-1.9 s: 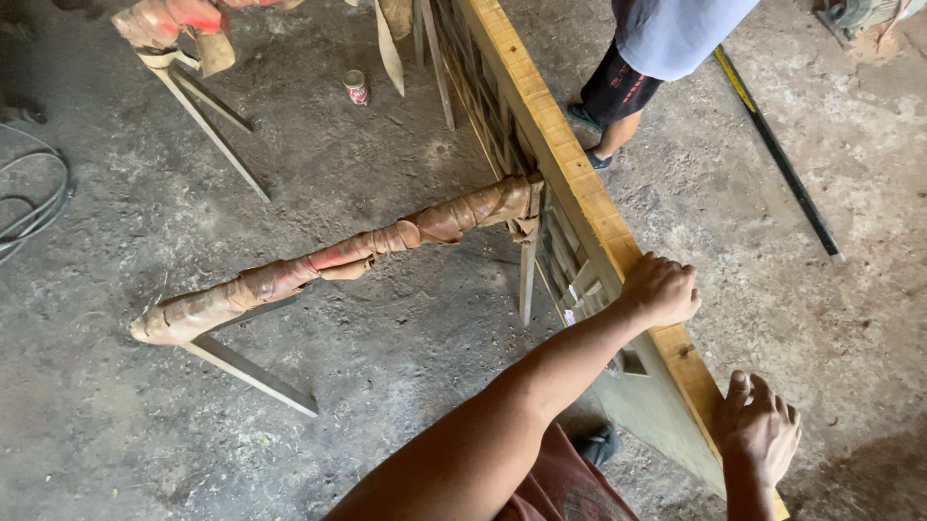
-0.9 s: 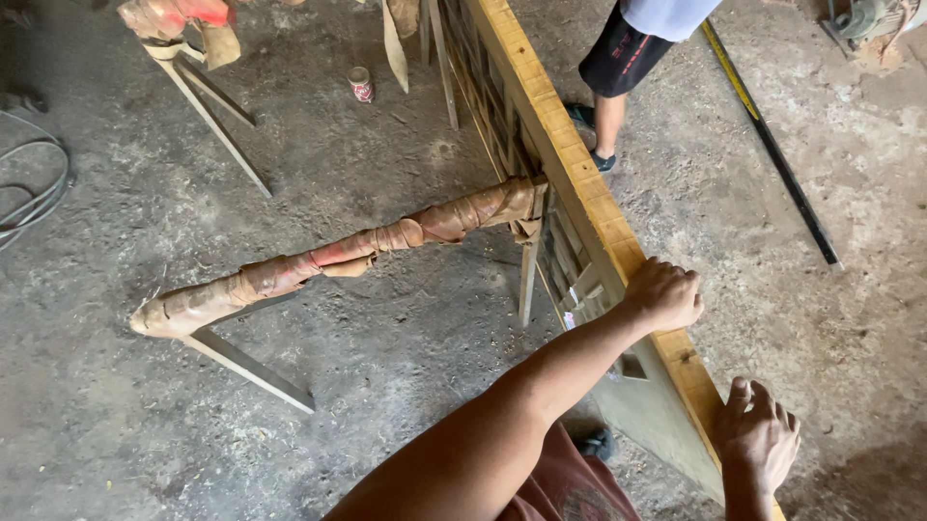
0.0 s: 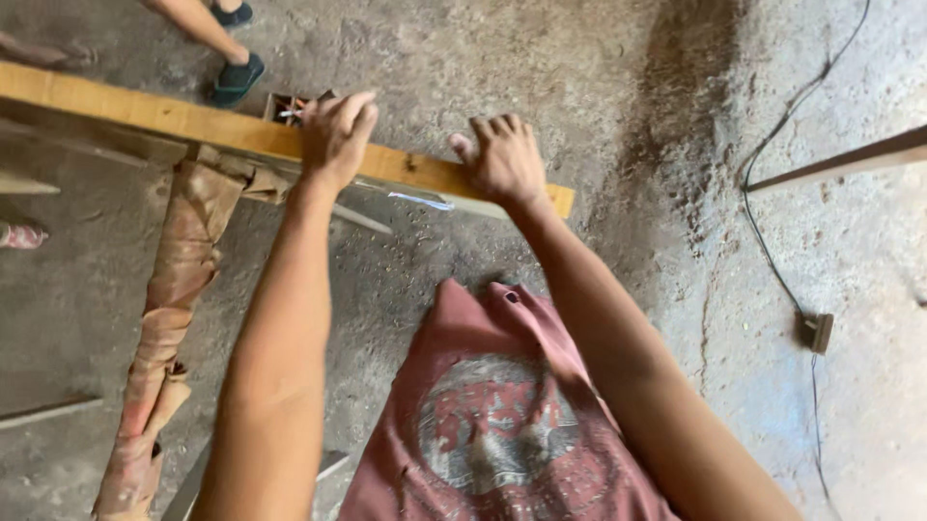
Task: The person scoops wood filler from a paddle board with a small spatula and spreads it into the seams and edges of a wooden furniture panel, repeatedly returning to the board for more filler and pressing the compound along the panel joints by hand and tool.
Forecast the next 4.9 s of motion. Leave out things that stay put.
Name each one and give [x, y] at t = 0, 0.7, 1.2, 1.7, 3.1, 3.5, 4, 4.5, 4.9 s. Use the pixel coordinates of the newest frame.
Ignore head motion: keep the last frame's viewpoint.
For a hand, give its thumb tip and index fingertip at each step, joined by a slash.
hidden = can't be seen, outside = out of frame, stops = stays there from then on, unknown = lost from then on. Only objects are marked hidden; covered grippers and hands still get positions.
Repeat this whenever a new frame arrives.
left hand: [377, 99]/[380, 87] [387, 285]/[370, 273] [390, 307]/[381, 326] [407, 347]/[400, 326] outside outside outside outside outside
right hand: [452, 135]/[473, 116] [437, 152]/[455, 145] [436, 153]/[450, 148] [437, 151]/[448, 140] [219, 498]/[210, 491] outside outside outside outside

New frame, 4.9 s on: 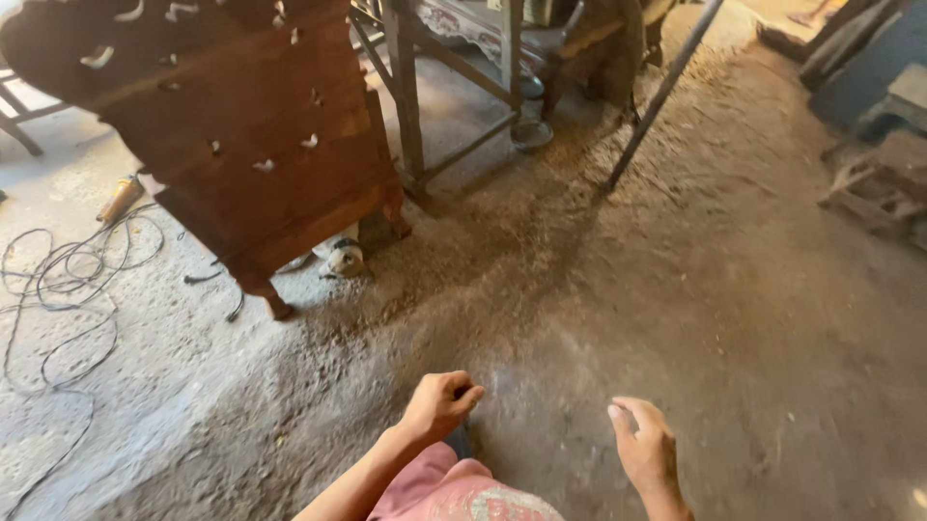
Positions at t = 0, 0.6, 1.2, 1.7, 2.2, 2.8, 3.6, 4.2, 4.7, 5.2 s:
round paddle board with wood filler: hidden outside outside outside outside outside [719, 64] [776, 234] [731, 396] outside
small metal spatula: hidden hidden outside outside outside outside [747, 66] [799, 252] [621, 410] [496, 519]
left hand: [475, 386]/[468, 389] [468, 90]/[461, 82] outside outside outside outside [649, 108]/[655, 97] [706, 220]/[724, 224] [685, 354]/[697, 365] [637, 480]/[649, 497]
right hand: [615, 410]/[619, 401] [558, 172]/[563, 166] outside outside outside outside [730, 119]/[745, 101] [748, 271]/[775, 268] [589, 394]/[594, 403] [478, 489]/[474, 497]

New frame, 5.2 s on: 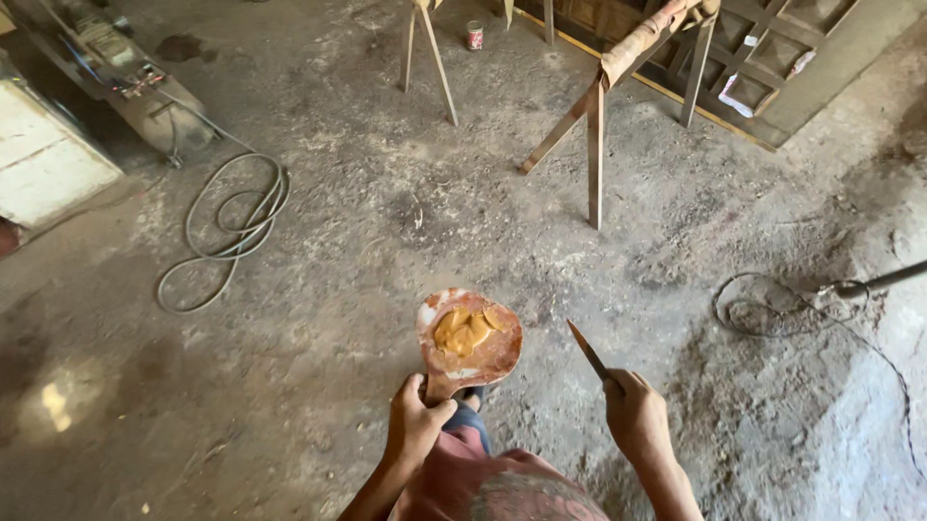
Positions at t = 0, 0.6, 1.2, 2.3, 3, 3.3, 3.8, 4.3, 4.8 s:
round paddle board with wood filler: [468, 339] [608, 160] [725, 82] outside outside outside outside outside outside
small metal spatula: [591, 356] [696, 257] [749, 138] [864, 69] [902, 18] [886, 10] [902, 0] outside [908, 7]
left hand: [450, 397]/[437, 383] [576, 214]/[567, 207] [694, 132]/[682, 128] [801, 40]/[784, 38] outside outside outside stops
right hand: [611, 379]/[609, 373] [703, 285]/[702, 283] [741, 159]/[727, 168] [857, 88]/[849, 93] [902, 34]/[897, 37] [889, 24]/[884, 29] [900, 15]/[900, 15] [890, 22]/outside [900, 23]/[903, 17]

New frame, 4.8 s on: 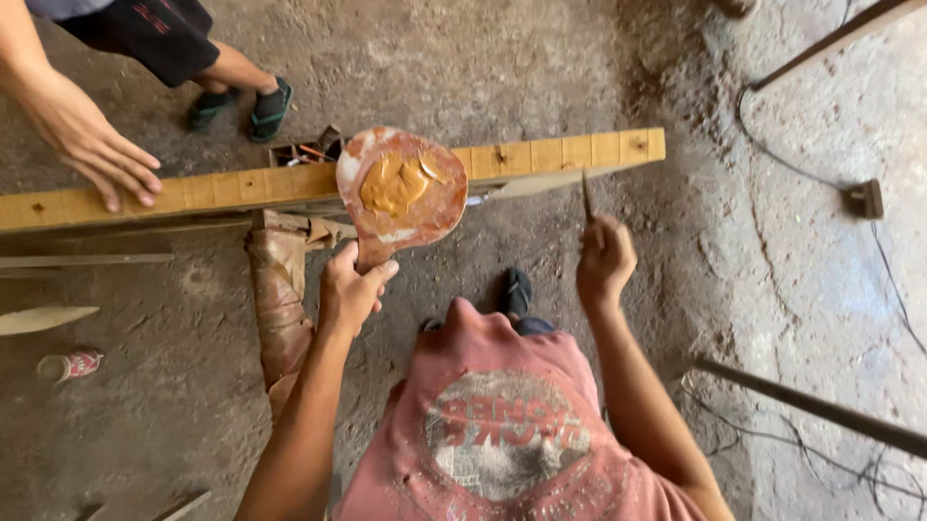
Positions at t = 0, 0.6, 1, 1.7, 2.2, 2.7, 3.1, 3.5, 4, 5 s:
round paddle board with wood filler: [401, 190] [406, 181] [405, 180] [409, 176] [409, 164] [408, 193] [409, 211] [434, 240] [450, 288] [470, 299]
small metal spatula: [588, 201] [615, 211] [594, 190] [535, 204] [495, 214] [448, 229] [423, 247] [444, 273] [487, 299] [490, 304]
left hand: [392, 262]/[384, 254] [398, 257]/[389, 249] [397, 253]/[386, 247] [402, 249]/[382, 235] [403, 237]/[383, 222] [404, 268]/[386, 256] [400, 286]/[384, 277] [424, 303]/[402, 289] [452, 331]/[434, 326] [470, 322]/[463, 324]
right hand: [592, 218]/[592, 212] [620, 235]/[626, 219] [599, 217]/[608, 185] [550, 225]/[545, 200] [512, 231]/[507, 211] [482, 238]/[466, 228] [460, 259]/[436, 250] [468, 280]/[461, 272] [499, 301]/[497, 297] [503, 309]/[498, 306]

